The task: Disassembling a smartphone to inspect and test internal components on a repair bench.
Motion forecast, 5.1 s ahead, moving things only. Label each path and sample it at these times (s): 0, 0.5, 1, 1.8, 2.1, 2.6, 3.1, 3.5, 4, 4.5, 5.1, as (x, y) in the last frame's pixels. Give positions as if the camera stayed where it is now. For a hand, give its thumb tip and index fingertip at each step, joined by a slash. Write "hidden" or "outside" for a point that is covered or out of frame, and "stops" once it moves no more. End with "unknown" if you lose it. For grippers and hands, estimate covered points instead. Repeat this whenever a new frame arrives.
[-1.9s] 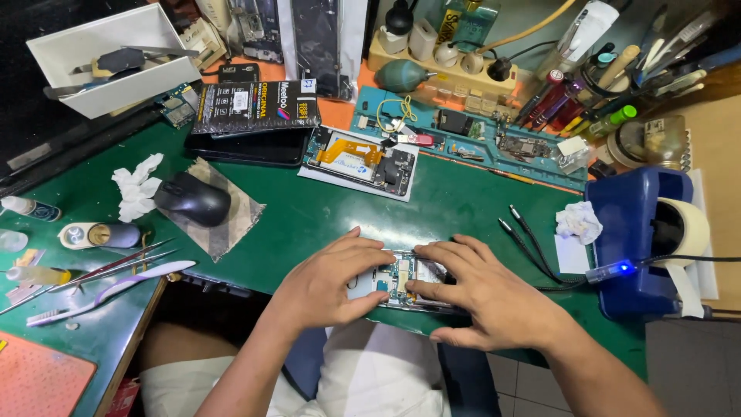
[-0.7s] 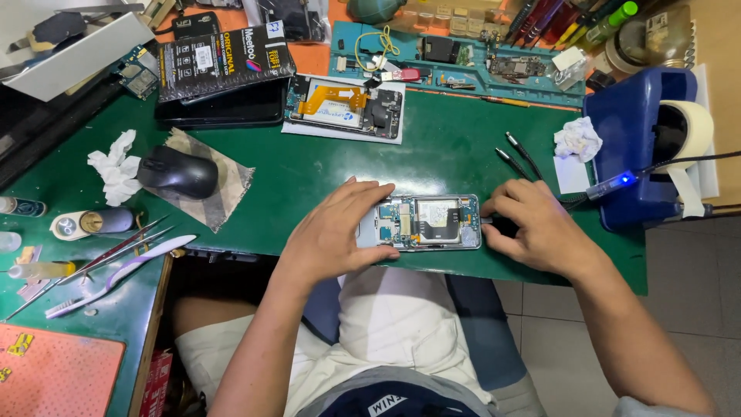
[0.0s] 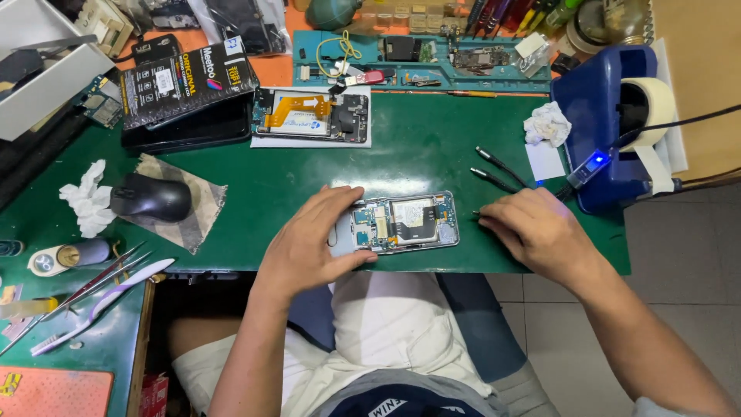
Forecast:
black multi-head charging cable: (558, 195) (565, 195) (565, 196) (562, 206) (560, 204) (555, 205) (532, 213) stops
left hand: (374, 259)/(362, 192) (363, 259)/(349, 199) (361, 260)/(348, 202) (334, 270)/(321, 202) (334, 269)/(317, 200) (335, 271)/(313, 186) (332, 289)/(310, 239) (339, 349)/(345, 344) (338, 339)/(341, 337) (337, 338)/(339, 338) (338, 332)/(339, 332)
right hand: (484, 218)/(483, 213) (485, 216)/(483, 213) (478, 215)/(478, 213) (469, 219)/(469, 212) (467, 217)/(466, 212) (460, 220)/(457, 213) (473, 277)/(466, 264) (390, 361)/(371, 348) (395, 378)/(373, 351) (396, 377)/(375, 350) (401, 375)/(378, 350)

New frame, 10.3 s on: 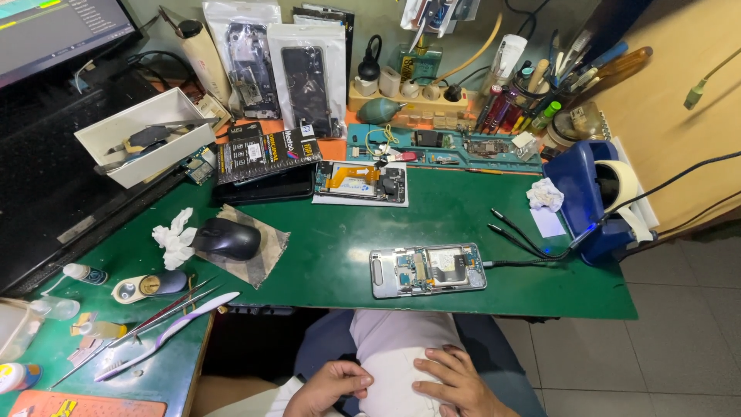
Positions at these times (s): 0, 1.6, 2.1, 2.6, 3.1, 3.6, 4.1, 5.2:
left hand: (370, 381)/(372, 382) (346, 344)/(356, 347) (372, 340)/(378, 325) (439, 137)/(440, 135) (437, 153)/(438, 152) stops
right hand: (438, 402)/(415, 386) outside unknown

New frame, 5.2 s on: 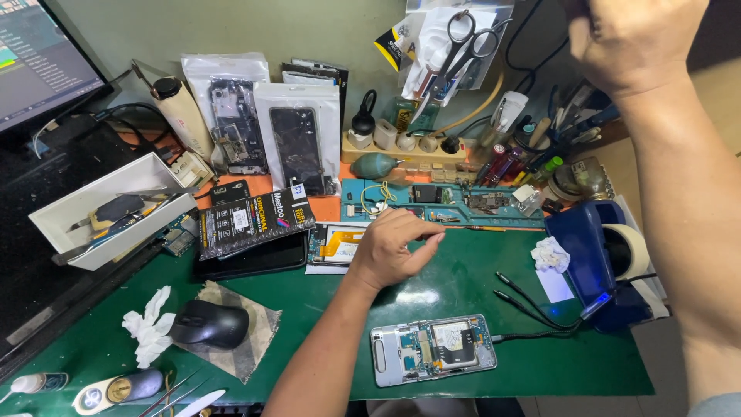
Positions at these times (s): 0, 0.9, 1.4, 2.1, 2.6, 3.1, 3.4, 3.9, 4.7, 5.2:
opened silver smartphone: (433, 350) (433, 350) (433, 350) (433, 350) (433, 350) (433, 350) (433, 350) (432, 345) (426, 312) (427, 313)
left hand: (440, 235)/(443, 234) (438, 234)/(440, 231) (435, 231)/(437, 230) (446, 228)/(452, 225) (447, 228)/(451, 224) (442, 220)/(446, 215) (439, 338)/(432, 300) (421, 381)/(420, 340) (410, 322)/(418, 312) (411, 323)/(419, 314)
right hand: outside/(603, 13) (600, 8)/(600, 3) (585, 22)/(609, 7) (497, 223)/(493, 217) (499, 226)/(494, 221) (460, 265)/(465, 260) (460, 291)/(460, 283) (452, 315)/(449, 298) (470, 320)/(453, 309) (472, 319)/(458, 312)

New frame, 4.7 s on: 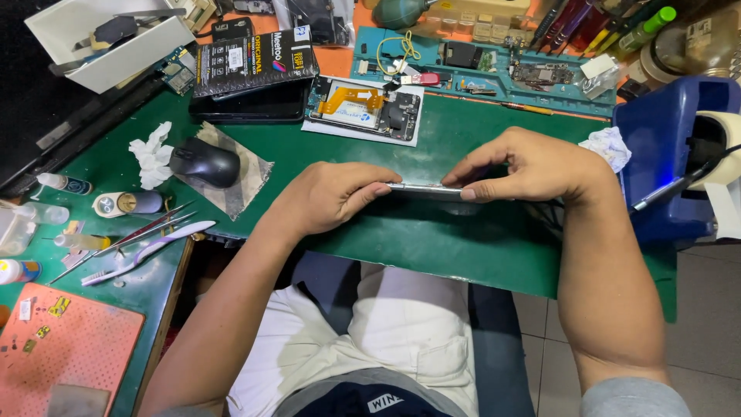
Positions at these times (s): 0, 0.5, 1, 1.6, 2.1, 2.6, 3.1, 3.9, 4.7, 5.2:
opened silver smartphone: (419, 191) (420, 192) (423, 190) (421, 189) (421, 192) (420, 195) (420, 221) (418, 226) (418, 225) (422, 231)
black multi-head charging cable: (549, 222) (549, 222) (549, 222) (549, 222) (549, 222) (549, 222) (549, 222) hidden (606, 239) (546, 243)
left hand: (384, 187)/(399, 181) (384, 188)/(400, 183) (385, 187)/(402, 181) (386, 188)/(402, 182) (386, 191)/(401, 185) (385, 199)/(398, 190) (384, 249)/(390, 202) (368, 254)/(383, 200) (366, 261)/(376, 199) (372, 236)/(383, 168)
right hand: (458, 199)/(443, 186) (461, 198)/(448, 189) (455, 203)/(447, 191) (453, 206)/(445, 192) (454, 206)/(445, 193) (456, 211)/(444, 187) (458, 260)/(427, 180) (491, 237)/(486, 196) (484, 240)/(491, 231) (538, 219)/(541, 181)

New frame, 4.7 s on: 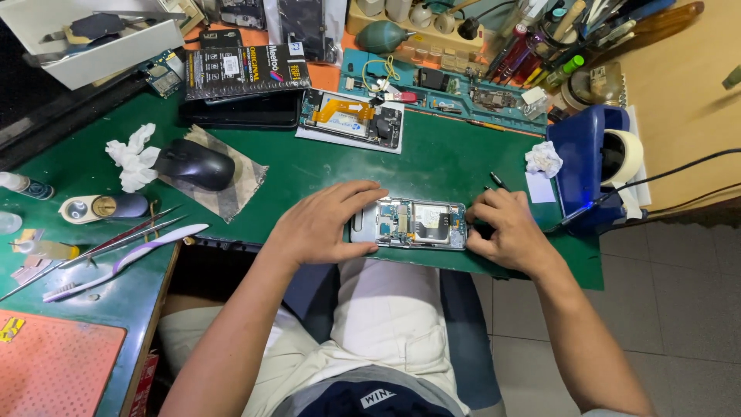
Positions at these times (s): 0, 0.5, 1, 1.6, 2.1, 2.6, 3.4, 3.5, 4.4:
black multi-head charging cable: (553, 229) (505, 238) stops
white charger adapter: (397, 7) (397, 7) (397, 7) outside outside outside (413, 0) (414, 21) (385, 70)
left hand: (376, 252)/(383, 197) (391, 225)/(400, 166) (388, 78)/(392, 72) (378, 75)/(383, 72) (377, 80)/(380, 76) (377, 81)/(381, 77) (379, 74)/(380, 53) (384, 71)/(369, 24) (385, 74)/(381, 44)
right hand: (465, 233)/(471, 226) (515, 209)/(516, 179) (423, 24)/(429, 11) outside outside outside outside (407, 17)/(423, 22) outside

